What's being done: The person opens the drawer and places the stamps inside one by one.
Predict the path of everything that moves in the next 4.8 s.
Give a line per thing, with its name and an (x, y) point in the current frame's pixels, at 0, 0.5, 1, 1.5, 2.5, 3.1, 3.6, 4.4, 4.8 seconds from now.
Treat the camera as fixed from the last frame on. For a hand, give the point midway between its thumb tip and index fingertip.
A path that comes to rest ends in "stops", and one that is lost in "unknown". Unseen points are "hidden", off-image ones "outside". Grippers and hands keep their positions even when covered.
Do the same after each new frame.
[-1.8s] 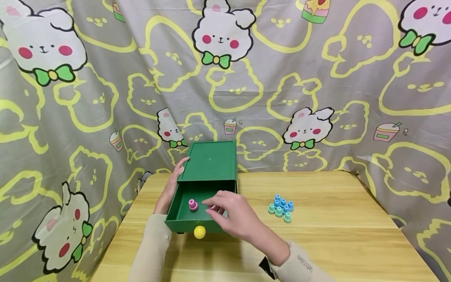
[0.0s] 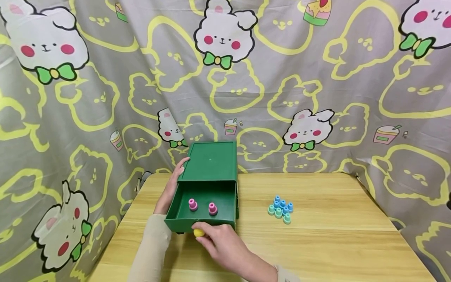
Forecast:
green top drawer with yellow knob: (202, 212) (202, 209) (204, 204) (204, 200) (205, 196) (206, 193) (207, 192) stops
right hand: (192, 236) (194, 231) (196, 225) (197, 219) (199, 208) (200, 203) (201, 200) (202, 196) (202, 194)

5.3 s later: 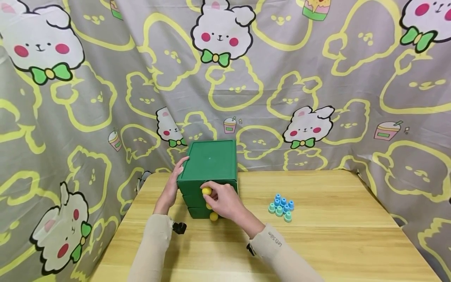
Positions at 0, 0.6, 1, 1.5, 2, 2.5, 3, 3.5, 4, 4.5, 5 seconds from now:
right hand: (201, 194) (202, 195) (201, 196) (202, 205) (206, 206) (208, 206) (208, 206) (203, 211) (203, 209) (204, 210) (203, 214)

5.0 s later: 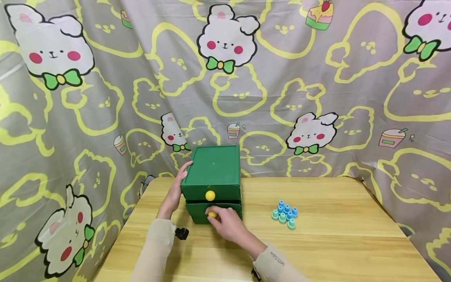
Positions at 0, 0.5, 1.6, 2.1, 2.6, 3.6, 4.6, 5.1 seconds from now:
right hand: (206, 218) (205, 224) (203, 233) (203, 235) (203, 235) (203, 232) (203, 236) (201, 238)

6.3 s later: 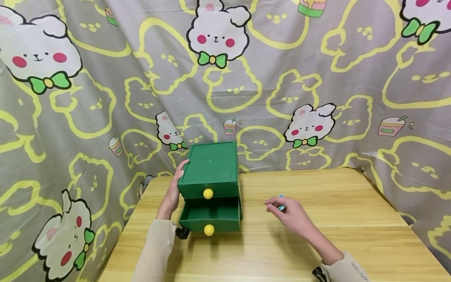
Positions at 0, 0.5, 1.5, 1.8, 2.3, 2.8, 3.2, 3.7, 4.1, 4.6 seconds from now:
mint green stamp: (291, 218) (291, 218) (289, 217) (287, 219) (287, 219) (280, 215) (271, 215) (255, 215) (240, 214) (225, 212)
right hand: (267, 207) (294, 208) (290, 219) (289, 221) (289, 219) (283, 215) (274, 216) (257, 216) (242, 214) (226, 213)

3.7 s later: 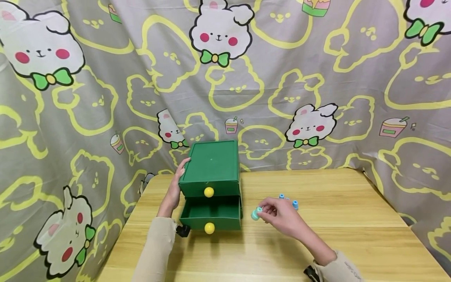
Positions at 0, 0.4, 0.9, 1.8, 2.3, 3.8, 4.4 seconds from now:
mint green stamp: (256, 214) (241, 212) (226, 210) (211, 210) (207, 214) stops
right hand: (258, 215) (243, 213) (227, 212) (211, 212) (207, 215) stops

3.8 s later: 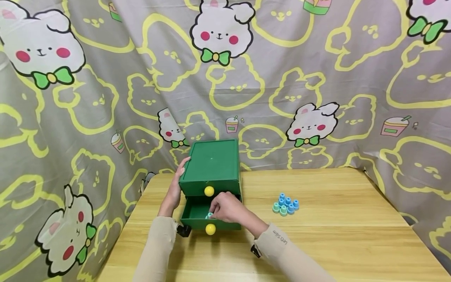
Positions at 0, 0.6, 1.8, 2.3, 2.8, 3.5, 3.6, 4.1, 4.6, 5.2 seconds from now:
right hand: (210, 219) (207, 217) (204, 215) (225, 202) (273, 200) (284, 212) (283, 212) (281, 214) (284, 214) (279, 213)

